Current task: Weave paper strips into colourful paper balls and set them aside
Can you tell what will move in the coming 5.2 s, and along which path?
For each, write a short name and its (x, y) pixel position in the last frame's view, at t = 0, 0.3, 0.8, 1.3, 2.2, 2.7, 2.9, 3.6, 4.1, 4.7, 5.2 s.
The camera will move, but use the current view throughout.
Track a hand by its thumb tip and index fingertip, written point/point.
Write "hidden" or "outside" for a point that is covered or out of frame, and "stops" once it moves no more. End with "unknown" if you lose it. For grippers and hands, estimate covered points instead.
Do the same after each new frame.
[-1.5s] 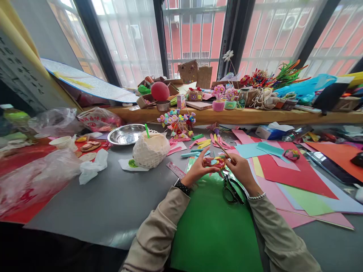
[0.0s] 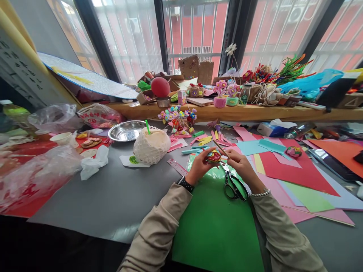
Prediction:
colourful woven paper ball: (213, 157) (214, 158) (217, 152) (213, 153) (213, 151) (209, 150) (210, 151) (215, 155) stops
thin wooden stick: (221, 149) (225, 148) (235, 146) (211, 168) (212, 167) (213, 160) (212, 159) (213, 160) (213, 162) (211, 160) (211, 160)
left hand: (220, 166)/(216, 148) (220, 168)/(219, 149) (216, 159)/(208, 145) (215, 156)/(211, 157) (217, 156)/(213, 151) (215, 158)/(207, 144) (214, 157)/(209, 145) (219, 165)/(215, 149) (220, 166)/(216, 151) (219, 165)/(214, 153) (219, 166)/(214, 154)
right hand: (227, 160)/(217, 152) (226, 159)/(218, 152) (227, 154)/(227, 154) (221, 159)/(217, 160) (221, 159)/(220, 161) (220, 160)/(216, 158) (219, 161)/(217, 161) (220, 162)/(220, 162) (219, 164)/(218, 164) (217, 161)/(217, 162) (216, 161)/(216, 162)

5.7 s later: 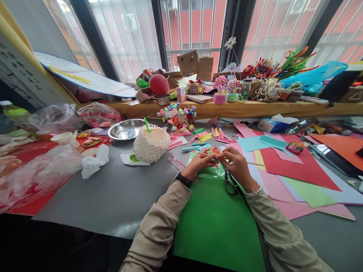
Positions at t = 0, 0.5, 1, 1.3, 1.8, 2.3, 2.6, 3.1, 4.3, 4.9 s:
left hand: (216, 155)/(215, 150) (218, 156)/(215, 149) (218, 157)/(215, 146) (219, 166)/(217, 146) (220, 163)/(217, 147) (221, 164)/(218, 147) (220, 164)/(218, 146) (220, 164)/(217, 146) (218, 160)/(215, 147) (217, 158)/(213, 145)
right hand: (219, 157)/(217, 159) (216, 157)/(219, 160) (217, 158)/(226, 163) (218, 158)/(225, 162) (216, 160)/(225, 163) (215, 161)/(227, 162) (216, 161)/(227, 162) (216, 159)/(227, 162) (216, 158)/(226, 161) (218, 158)/(224, 154)

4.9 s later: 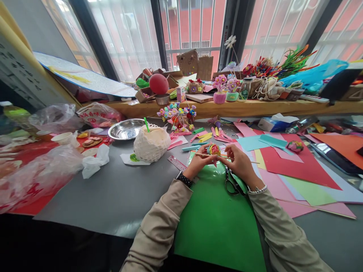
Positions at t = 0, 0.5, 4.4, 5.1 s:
colourful woven paper ball: (213, 150) (214, 150) (205, 148) (210, 148)
left hand: (217, 157)/(213, 145) (218, 156)/(214, 145) (211, 150)/(204, 143) (216, 157)/(208, 144)
right hand: (218, 158)/(224, 153) (220, 156)/(226, 157) (229, 145)/(228, 143) (219, 156)/(219, 158)

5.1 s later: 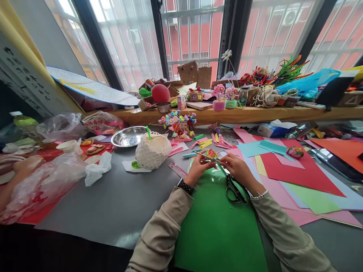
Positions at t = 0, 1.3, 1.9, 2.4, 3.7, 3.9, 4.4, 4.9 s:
thin wooden stick: (211, 159) (211, 163) (211, 163) (210, 164) (210, 162) (210, 162) (211, 162) (220, 159)
left hand: (216, 164)/(208, 150) (219, 167)/(214, 152) stops
right hand: (219, 163)/(220, 164) (220, 161)/(224, 168) (219, 163)/(223, 167) (217, 164)/(224, 168) (219, 163)/(224, 167) (218, 164)/(224, 167) (218, 164)/(225, 167) (228, 157)/(230, 163)

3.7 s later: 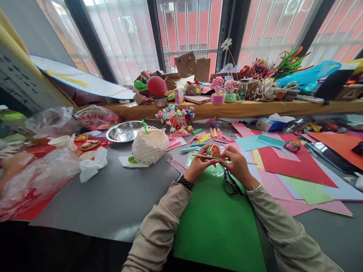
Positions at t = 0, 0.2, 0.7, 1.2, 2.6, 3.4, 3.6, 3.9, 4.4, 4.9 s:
thin wooden stick: (208, 156) (208, 156) (209, 157) (218, 153) (217, 153) (222, 156) (223, 153) (224, 153) (222, 154) (222, 162)
left hand: (219, 162)/(213, 143) (218, 162)/(213, 142) (218, 161)/(214, 142) (217, 161)/(212, 144) (218, 163)/(216, 151) (215, 160)/(211, 149) (213, 156)/(208, 147) (211, 152)/(205, 142) (214, 156)/(205, 140) (214, 152)/(210, 149)
right hand: (217, 157)/(222, 161) (216, 158)/(222, 161) (216, 158)/(223, 161) (227, 151)/(228, 157) (218, 162)/(219, 152) (220, 160)/(222, 147) (221, 159)/(222, 152) (223, 154)/(223, 154) (224, 154)/(221, 158) (221, 157)/(217, 152)

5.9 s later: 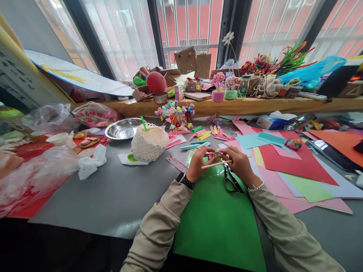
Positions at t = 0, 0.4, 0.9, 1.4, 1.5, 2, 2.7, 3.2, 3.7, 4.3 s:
colourful woven paper ball: (216, 158) (216, 158) (216, 158) (214, 159) (216, 161) (219, 171) (220, 171) (222, 172) stops
thin wooden stick: (216, 164) (216, 164) (215, 165) (217, 164) (218, 157) (226, 147) (220, 146) stops
left hand: (217, 157)/(216, 153) (216, 157)/(216, 153) (217, 157)/(217, 153) (218, 159)/(216, 156) (219, 159)/(216, 156) (220, 163)/(219, 163) (220, 161)/(217, 159) stops
right hand: (221, 155)/(218, 153) (220, 156)/(217, 153) (220, 156)/(217, 153) (220, 156)/(220, 157) (221, 156)/(221, 156) (220, 160)/(224, 164) (220, 160)/(224, 161) stops

